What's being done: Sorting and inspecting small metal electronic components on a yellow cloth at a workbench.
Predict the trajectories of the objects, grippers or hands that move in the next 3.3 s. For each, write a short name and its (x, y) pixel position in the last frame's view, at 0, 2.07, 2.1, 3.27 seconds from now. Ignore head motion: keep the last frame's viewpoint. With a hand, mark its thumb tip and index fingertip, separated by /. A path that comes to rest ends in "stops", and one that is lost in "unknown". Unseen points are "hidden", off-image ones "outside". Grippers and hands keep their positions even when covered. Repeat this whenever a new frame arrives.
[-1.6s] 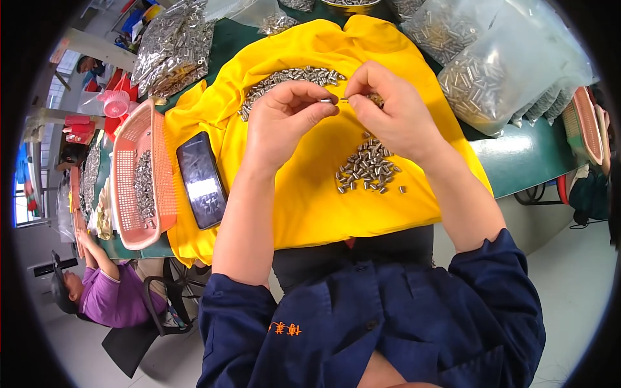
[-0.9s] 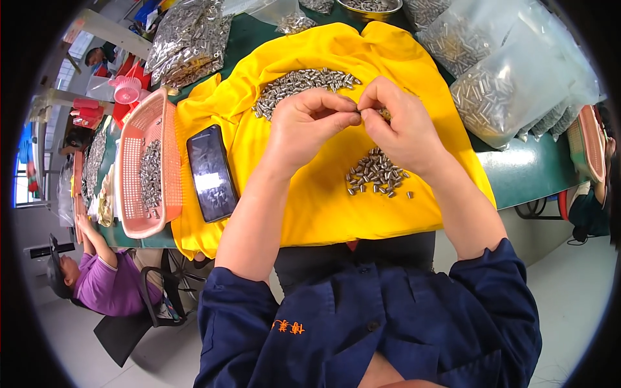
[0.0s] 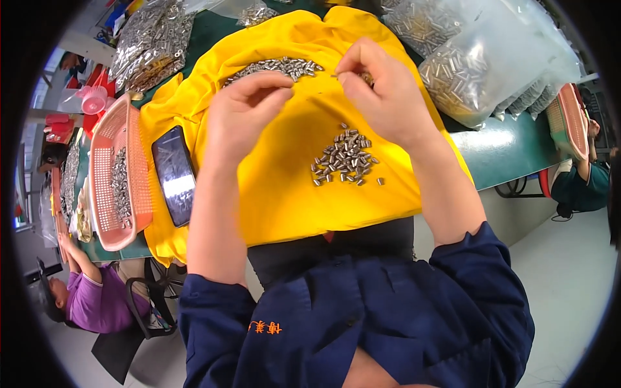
thin metal gauge pin: (339, 75) (331, 93) (331, 93) (330, 72)
left hand: (292, 95)/(293, 86) (311, 98)/(314, 87) (311, 99)/(314, 88) (316, 136)/(317, 128)
right hand: (352, 73)/(353, 68) (337, 92)/(336, 88) (337, 93)/(336, 89) (335, 71)/(332, 65)

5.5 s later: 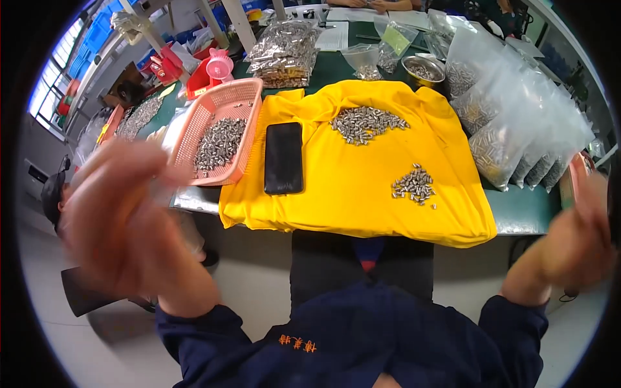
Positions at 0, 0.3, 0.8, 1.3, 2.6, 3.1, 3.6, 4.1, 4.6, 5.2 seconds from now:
thin metal gauge pin: hidden (412, 129) (408, 143) (434, 126) (415, 145) (410, 147) (411, 143) (417, 145) (414, 145) (415, 137)
left hand: (151, 187)/(154, 168) (324, 116)/(325, 112) (333, 138)/(324, 134) (387, 121)/(387, 115) (400, 146)/(401, 141) (400, 150)/(401, 145) (399, 146)/(401, 140) (401, 148)/(403, 141) (402, 147)/(404, 141) (418, 66)/(416, 60)
right hand: (590, 232)/(600, 189) (418, 133)/(416, 130) (412, 144)/(411, 142) (436, 129)/(434, 121) (419, 145)/(419, 143) (414, 149)/(416, 147) (418, 147)/(419, 144) (422, 145)/(422, 142) stops

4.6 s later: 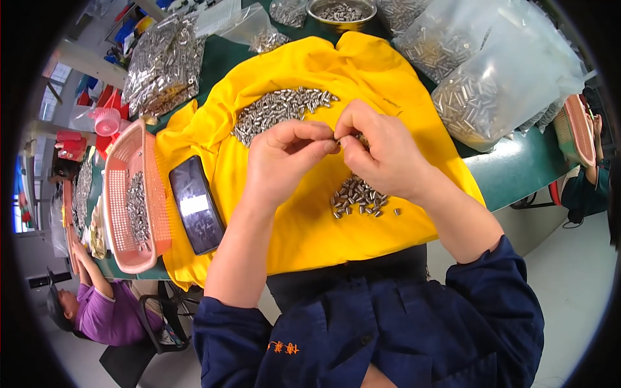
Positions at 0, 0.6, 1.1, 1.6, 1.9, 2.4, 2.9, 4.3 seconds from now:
thin metal gauge pin: (341, 142) (339, 128) (334, 131) (335, 127) (335, 120) (339, 123) (344, 123) (337, 138)
small silver metal cap: hidden hidden hidden (308, 138) (308, 137) (311, 133) (328, 129) (331, 140)
left hand: (325, 145)/(327, 134) (326, 5)/outside (289, 126)/(286, 107) (291, 134)/(291, 125) (310, 142)/(309, 132) (314, 134)/(317, 119) (319, 131)/(323, 123) (315, 137)/(323, 128)
right hand: (346, 139)/(349, 133) (348, 137)/(354, 132) (343, 136)/(345, 128) (342, 130)/(342, 122) (343, 125)/(342, 120) (347, 126)/(346, 120) (350, 124)/(349, 119) (343, 138)/(344, 131)

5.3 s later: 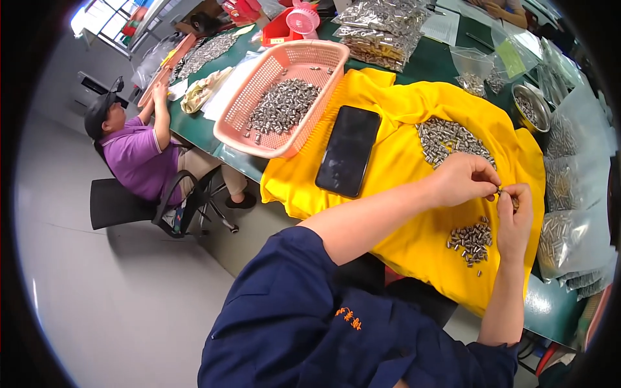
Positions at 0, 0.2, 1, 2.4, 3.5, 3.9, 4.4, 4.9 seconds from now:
small silver metal cap: hidden hidden (494, 166) (486, 186) (480, 173) (481, 180) (482, 188) (489, 194)
left hand: (491, 189)/(495, 184) (489, 187)/(492, 183) (486, 174)/(487, 169) (479, 183)/(485, 178) (474, 174)/(481, 167) unknown
right hand: (504, 194)/(504, 194) (503, 193)/(503, 193) (517, 188)/(517, 190) (495, 195)/(497, 194) (503, 195)/(508, 192) (497, 197)/(499, 194) stops

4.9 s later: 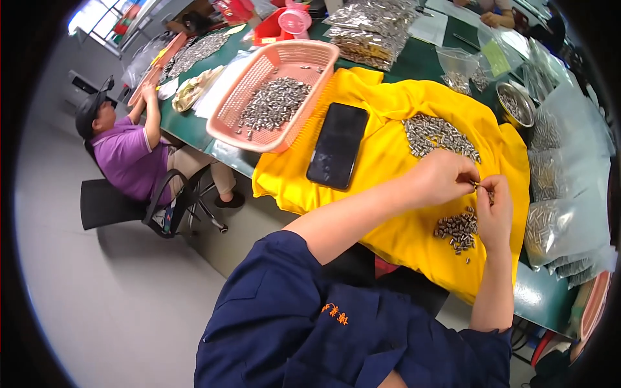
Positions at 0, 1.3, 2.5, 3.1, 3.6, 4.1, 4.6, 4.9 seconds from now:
thin metal gauge pin: (478, 185) hidden hidden hidden (486, 167) (478, 173) (476, 179) (477, 179)
small silver metal cap: hidden hidden hidden hidden (458, 158) (465, 168) (467, 177) (468, 175)
left hand: (470, 189)/(473, 180) (437, 189)/(444, 184) (442, 155)/(442, 146) (450, 163)/(447, 159) (457, 161)/(460, 157) (461, 166)/(467, 161) (462, 175)/(468, 170) (463, 172)/(469, 167)
right hand: (481, 188)/(482, 185) (511, 200)/(513, 196) (486, 219)/(488, 215) (495, 170)/(494, 165) (489, 172)/(491, 166) (481, 177)/(482, 174) stops

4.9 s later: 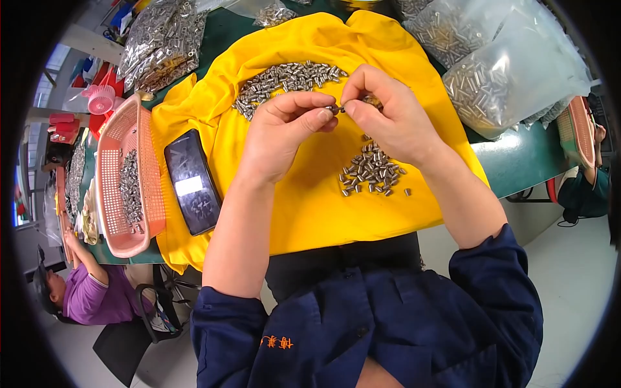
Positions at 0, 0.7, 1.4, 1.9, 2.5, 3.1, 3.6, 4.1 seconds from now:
thin metal gauge pin: (343, 108) (334, 113) (340, 106) (338, 107) (357, 75) (339, 107) (341, 118) (349, 94)
small silver metal cap: hidden hidden hidden hidden hidden (324, 112) (334, 119) (309, 99)
left hand: (322, 112)/(328, 99) (321, 117)/(323, 107) (311, 102)/(321, 94) (320, 107)/(325, 98) (306, 118)/(308, 105) (319, 117)/(317, 106) (327, 122)/(328, 112) (312, 109)/(314, 100)
right hand: (352, 105)/(351, 102) (343, 112)/(346, 109) (348, 104)/(349, 99) (345, 105)/(347, 103) (365, 75)/(365, 74) (348, 105)/(346, 103) (347, 116)/(350, 110) (352, 98)/(353, 93)

